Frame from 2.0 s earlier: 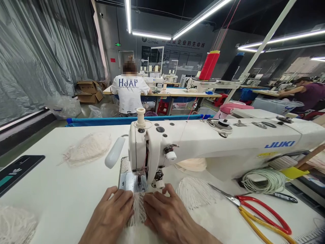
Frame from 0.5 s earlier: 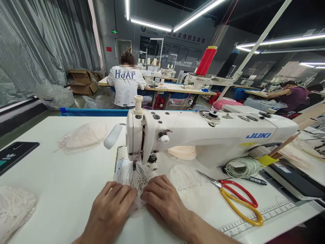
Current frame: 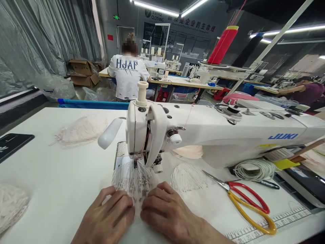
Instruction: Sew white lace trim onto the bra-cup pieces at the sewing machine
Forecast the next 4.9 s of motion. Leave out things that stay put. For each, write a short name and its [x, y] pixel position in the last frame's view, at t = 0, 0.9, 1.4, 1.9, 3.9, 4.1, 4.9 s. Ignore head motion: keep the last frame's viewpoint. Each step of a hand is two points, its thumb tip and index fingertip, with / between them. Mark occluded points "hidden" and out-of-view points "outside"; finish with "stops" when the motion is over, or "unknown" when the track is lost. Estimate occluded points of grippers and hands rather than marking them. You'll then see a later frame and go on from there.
white lace bra-cup piece: [136, 193] [135, 186] [132, 165] [131, 163] hidden outside outside
left hand: [132, 210]/[137, 212] [132, 201]/[141, 200] [134, 173]/[140, 171] [136, 174]/[139, 171] unknown
right hand: [147, 213]/[144, 218] [133, 232]/[143, 200] [135, 196]/[139, 169] [135, 198]/[138, 164] unknown

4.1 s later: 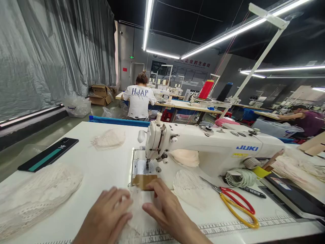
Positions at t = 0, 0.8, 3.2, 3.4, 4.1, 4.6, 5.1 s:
white lace bra-cup piece: [132, 217] [117, 243] outside outside outside outside outside
left hand: [126, 210]/[134, 205] [103, 234]/[109, 229] outside outside outside outside outside
right hand: [145, 203]/[145, 193] [126, 241]/[130, 218] outside outside outside outside outside

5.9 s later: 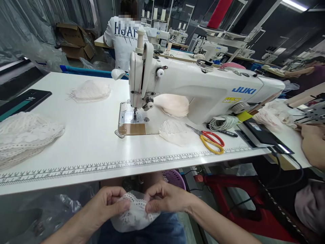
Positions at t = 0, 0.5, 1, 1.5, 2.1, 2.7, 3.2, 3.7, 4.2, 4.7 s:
white lace bra-cup piece: [134, 214] [132, 210] [133, 197] [124, 167] [124, 129] [128, 127] [127, 124] [128, 123] [128, 116] [127, 120]
left hand: [135, 199]/[127, 208] [135, 201]/[133, 204] [137, 192]/[133, 191] [135, 154]/[131, 154] [127, 116]/[125, 117] unknown
right hand: [146, 214]/[144, 215] [140, 213]/[143, 212] [148, 187]/[138, 174] [144, 158]/[136, 162] [137, 125]/[138, 133] [137, 125]/[137, 132] [140, 122]/[137, 121] [139, 122]/[136, 119] [137, 126]/[138, 125] [140, 125]/[139, 124]

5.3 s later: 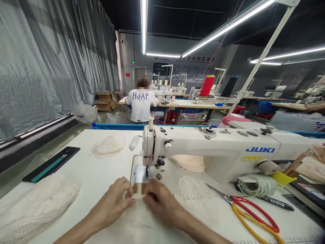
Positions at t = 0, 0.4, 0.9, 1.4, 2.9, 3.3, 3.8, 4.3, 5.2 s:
white lace bra-cup piece: [135, 217] outside outside outside outside outside outside [136, 198] [141, 195]
left hand: [135, 197]/[131, 200] outside outside outside outside outside outside [144, 184]/[144, 187] [143, 189]/[144, 193]
right hand: [148, 200]/[147, 201] outside unknown

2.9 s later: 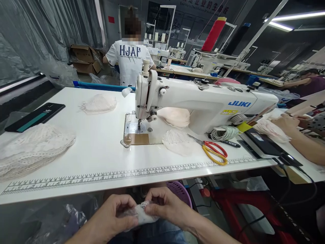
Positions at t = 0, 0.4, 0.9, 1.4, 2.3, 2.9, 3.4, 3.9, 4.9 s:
white lace bra-cup piece: [140, 215] [140, 211] [129, 198] [132, 142] [136, 140] [134, 134] [134, 135] [134, 127] [134, 125]
left hand: [142, 220]/[137, 218] [141, 202]/[137, 212] [132, 179]/[126, 189] [138, 133]/[137, 135] [137, 137]/[138, 140] unknown
right hand: [143, 210]/[147, 209] [142, 212]/[147, 208] [133, 188]/[140, 189] [148, 135]/[142, 136] [146, 136]/[142, 138] [144, 136]/[142, 136] [144, 135]/[141, 133] stops

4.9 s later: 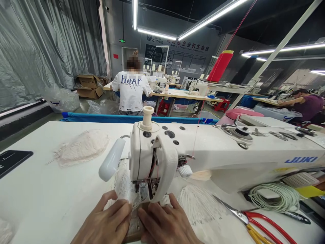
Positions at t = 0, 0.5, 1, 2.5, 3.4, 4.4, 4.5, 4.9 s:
white lace bra-cup piece: [125, 193] [123, 191] outside hidden outside [97, 213] stops
left hand: [127, 213]/[132, 221] [129, 199]/[132, 206] outside unknown
right hand: [139, 233]/[141, 210] [136, 231]/[138, 202] outside/[137, 241] unknown

